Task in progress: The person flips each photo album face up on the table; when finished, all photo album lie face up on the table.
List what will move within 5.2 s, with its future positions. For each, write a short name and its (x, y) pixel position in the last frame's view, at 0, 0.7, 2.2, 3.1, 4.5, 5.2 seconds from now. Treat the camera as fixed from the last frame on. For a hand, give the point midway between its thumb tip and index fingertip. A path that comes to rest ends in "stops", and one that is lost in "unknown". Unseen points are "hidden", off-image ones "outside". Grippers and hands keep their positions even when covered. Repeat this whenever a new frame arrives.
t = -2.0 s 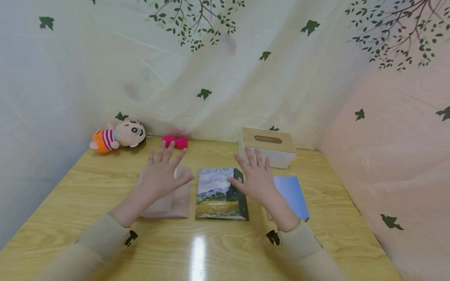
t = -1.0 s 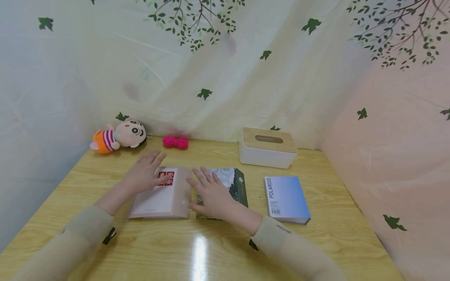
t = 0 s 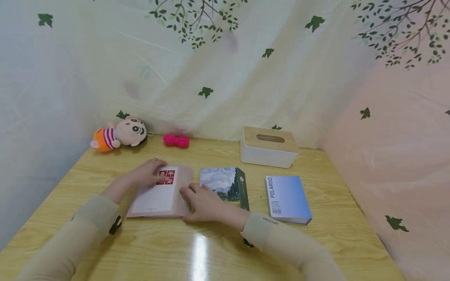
pale pink photo album with red characters: (162, 192) (162, 193) (172, 180) (161, 184) (161, 191) (154, 191)
left hand: (169, 171) (167, 172) (170, 153) (160, 157) (148, 171) (139, 174)
right hand: (182, 204) (182, 202) (170, 181) (165, 192) (173, 205) (177, 203)

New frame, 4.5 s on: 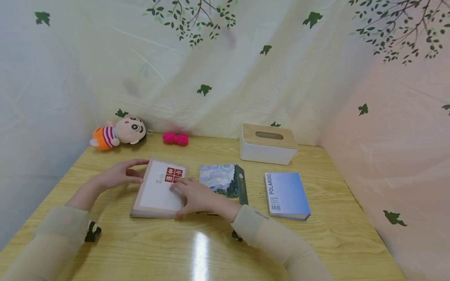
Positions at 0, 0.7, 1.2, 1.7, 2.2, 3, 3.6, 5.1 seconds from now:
left hand: (148, 169) (138, 172) (166, 167) (203, 181) (222, 198) (222, 198) (224, 198) (221, 190)
right hand: (173, 202) (177, 200) (209, 189) (238, 176) (238, 171) (238, 168) (239, 164) (236, 152)

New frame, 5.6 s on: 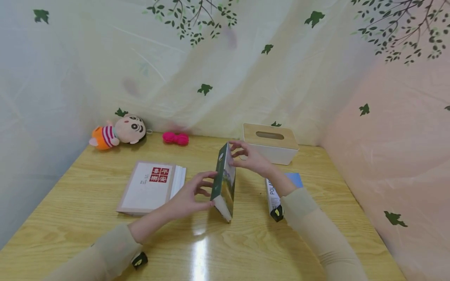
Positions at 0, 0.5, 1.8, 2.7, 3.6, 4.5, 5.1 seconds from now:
photo album with landscape painting cover: (224, 182) (227, 188) (222, 189) stops
left hand: (218, 188) (212, 186) (207, 183) (204, 189) (220, 183) (263, 194) (272, 201)
right hand: (229, 153) (224, 166) (230, 178) (232, 182) (250, 171) (291, 165) (297, 176)

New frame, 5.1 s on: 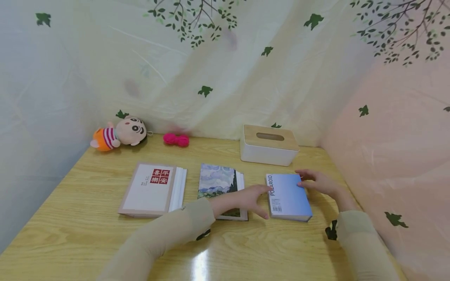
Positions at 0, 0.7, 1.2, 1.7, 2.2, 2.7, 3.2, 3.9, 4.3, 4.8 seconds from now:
blue Polaroid photo album: (288, 197) (289, 196) (288, 193) (286, 191) (283, 190) (282, 189) (284, 187) (282, 188) (280, 190) (281, 194)
left hand: (272, 202) (269, 208) (269, 206) (273, 200) (279, 185) (276, 179) (278, 179) (275, 179) (272, 184) (270, 191)
right hand: (297, 177) (297, 178) (296, 172) (296, 169) (290, 167) (284, 167) (286, 165) (284, 168) (280, 170) (276, 176)

